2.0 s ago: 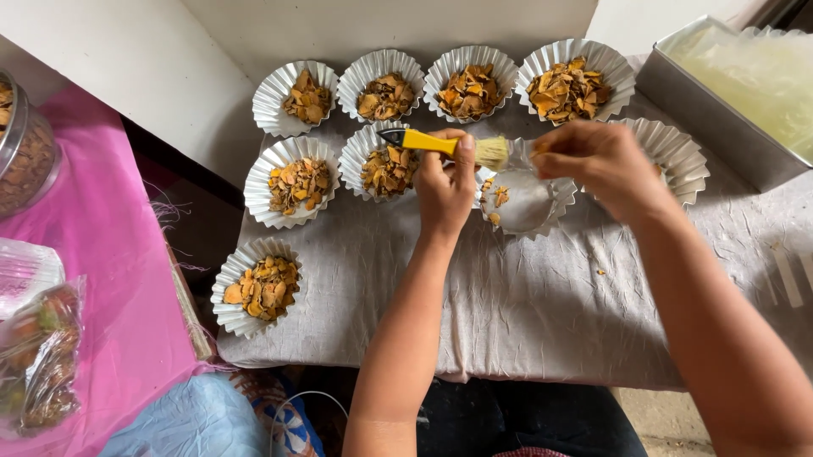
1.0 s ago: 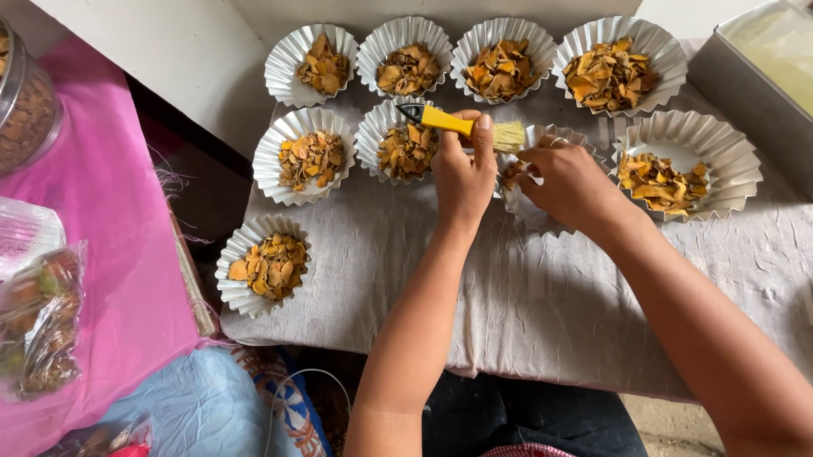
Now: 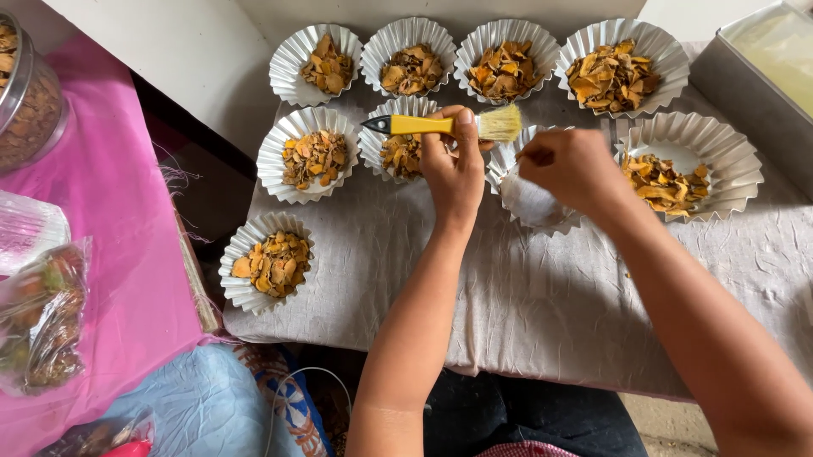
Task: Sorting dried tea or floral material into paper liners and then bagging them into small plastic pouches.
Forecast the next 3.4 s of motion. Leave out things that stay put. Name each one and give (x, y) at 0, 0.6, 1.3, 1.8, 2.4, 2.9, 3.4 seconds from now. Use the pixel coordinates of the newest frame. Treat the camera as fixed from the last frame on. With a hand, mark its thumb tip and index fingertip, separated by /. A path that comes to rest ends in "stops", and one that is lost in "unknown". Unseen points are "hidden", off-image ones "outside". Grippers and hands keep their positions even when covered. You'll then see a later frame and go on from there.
yellow-handled brush: (440, 124) (461, 122) (459, 124) (455, 128) (342, 61) (378, 87) (364, 126)
fluted metal tin: (539, 184) (539, 184) (539, 184) (539, 184) (539, 184) (539, 184) (669, 247)
left hand: (466, 114)/(467, 114) (479, 117)/(481, 115) (485, 118)/(480, 117) (482, 122)/(481, 119) (350, 90)/(340, 99) (403, 110)/(381, 99) (529, 148)/(539, 145)
right hand: (526, 169)/(530, 162) (702, 157)/(687, 138) (562, 187)/(561, 186) (627, 130)/(623, 129) (543, 242)/(540, 200) (532, 237)/(526, 203) (666, 332)/(664, 309)

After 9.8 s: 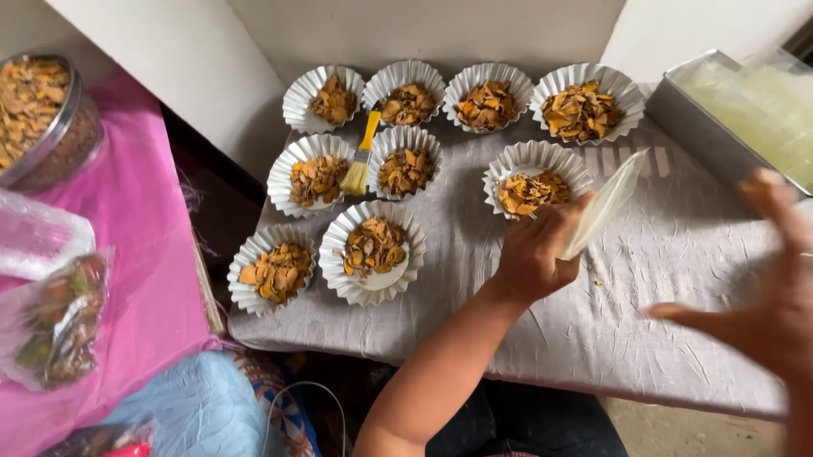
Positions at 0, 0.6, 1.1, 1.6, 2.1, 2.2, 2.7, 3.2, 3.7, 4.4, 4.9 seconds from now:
large fluted metal tin: (536, 182) (536, 182) (536, 182) (536, 182) (552, 183) (552, 183) (555, 206) stops
small clear plastic pouch: (605, 203) (606, 219) (601, 231) (599, 230) (625, 190) (625, 190) (618, 203) (616, 203) (621, 199) (604, 201) (600, 200)
portion of dried orange slices: (532, 193) (532, 193) (532, 193) (532, 193) (532, 193) (532, 193) (532, 193) (532, 193) (569, 208) (587, 172) (606, 172)
left hand: (565, 238)/(587, 201) (571, 234)/(597, 222) (575, 266)/(591, 214) (577, 262)/(588, 222) (526, 217)/(554, 170) (518, 214)/(552, 185) (544, 237)/(550, 215) (557, 240)/(553, 209) (549, 220)/(549, 202) (568, 204)/(568, 177) (565, 195)/(582, 185)

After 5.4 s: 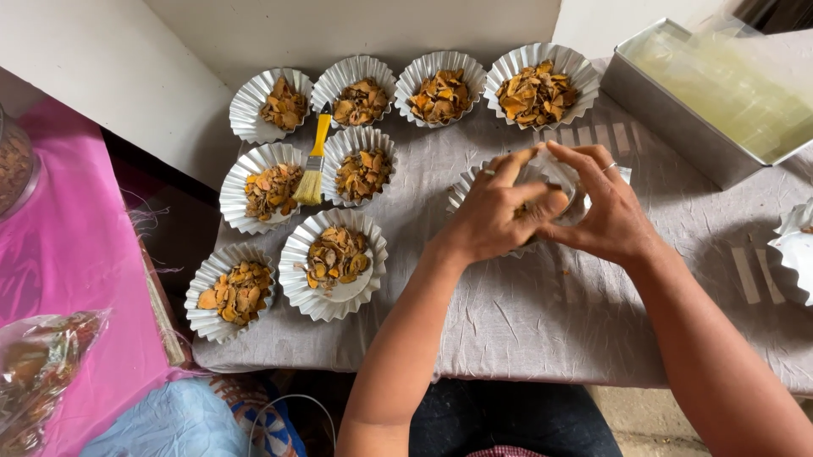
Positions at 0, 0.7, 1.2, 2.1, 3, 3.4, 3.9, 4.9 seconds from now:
small clear plastic pouch: (563, 188) (570, 185) (566, 188) (556, 192) (591, 173) (583, 181) (571, 190) (549, 192)
portion of dried orange slices: (540, 203) (582, 197) (579, 200) (532, 188) (590, 177) (581, 183) (569, 192) (537, 191)
left hand: (556, 204)/(556, 191) (502, 234)/(513, 206) (497, 224)/(503, 219) (526, 178)/(532, 155) (466, 244)/(488, 229) (514, 223)/(510, 201) (491, 223)/(507, 218) (512, 183)/(539, 158)
right hand: (529, 230)/(553, 141) (545, 230)/(561, 134) (542, 237)/(554, 143) (522, 234)/(544, 144) (561, 217)/(599, 118) (553, 223)/(584, 128) (546, 233)/(569, 138) (514, 231)/(542, 143)

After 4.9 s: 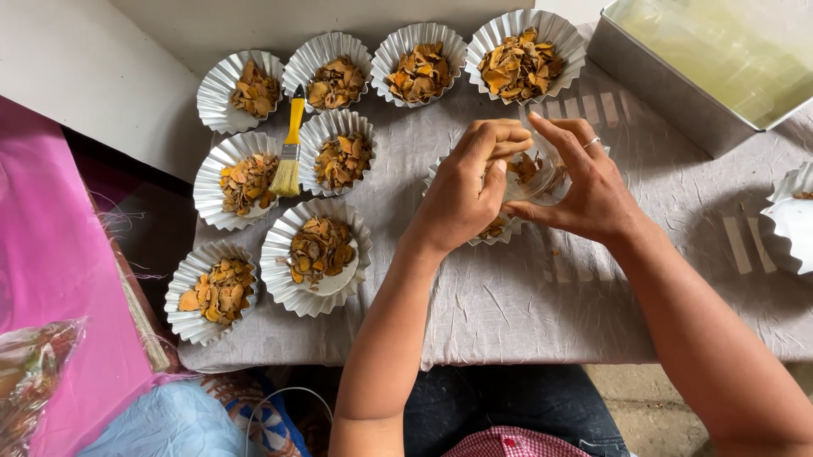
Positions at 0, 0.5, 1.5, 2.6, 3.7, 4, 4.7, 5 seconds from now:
small clear plastic pouch: (539, 168) (551, 168) (570, 150) (553, 169) (556, 165) (553, 170) (564, 162) (564, 159)
portion of dried orange slices: (525, 168) (547, 167) (573, 150) (548, 170) (552, 167) (546, 173) (561, 162) (561, 160)
left hand: (498, 160)/(526, 132) (527, 179)/(534, 170) (491, 226)/(511, 192) (525, 165)/(527, 130) (506, 186)/(498, 183) (516, 162)/(519, 140) (505, 225)/(508, 234) (457, 218)/(479, 206)
right hand: (503, 210)/(529, 115) (516, 209)/(538, 118) (544, 190)/(572, 99) (529, 215)/(545, 121) (533, 214)/(547, 117) (530, 218)/(543, 121) (541, 207)/(559, 110) (540, 206)/(557, 112)

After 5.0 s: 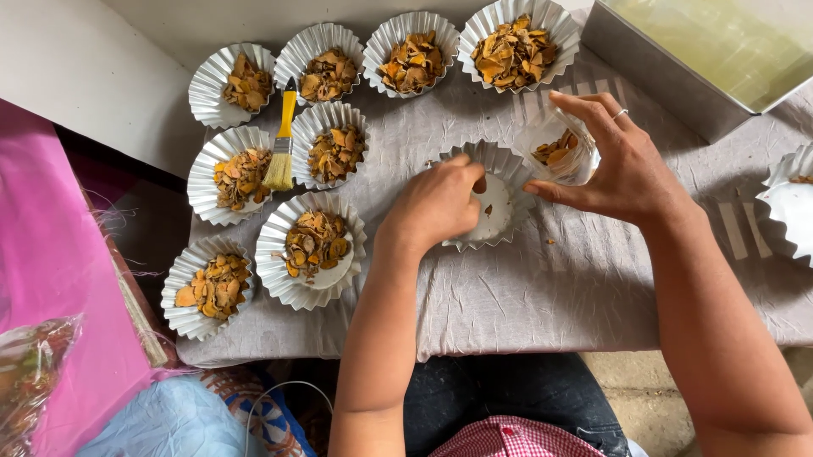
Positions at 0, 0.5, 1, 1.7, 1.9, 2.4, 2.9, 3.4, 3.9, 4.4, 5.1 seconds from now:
small clear plastic pouch: (559, 147) (559, 149) (556, 150) (551, 153) (549, 155) (546, 155) (548, 159) (545, 167) (546, 154) (529, 100) (535, 106)
portion of dried orange slices: (556, 149) (556, 150) (553, 154) (548, 155) (545, 158) (542, 157) (543, 160) (536, 168) (535, 152) (530, 108) (530, 114)
left hand: (453, 210)/(475, 197) (470, 208)/(488, 205) (476, 202)/(487, 206) (483, 201)/(489, 203) (496, 207)/(505, 200) (452, 217)/(482, 199) (454, 211)/(468, 215) (513, 176)/(514, 174) (553, 180)/(540, 159) (490, 139)/(496, 107) (493, 144)/(485, 128)
right hand: (535, 195)/(552, 99) (534, 194)/(550, 99) (534, 198)/(547, 102) (530, 204)/(542, 106) (529, 204)/(540, 107) (526, 205)/(536, 109) (528, 207)/(536, 111) (521, 215)/(527, 120) (523, 186)/(545, 99) (602, 98)/(589, 85) (596, 108)/(593, 120)

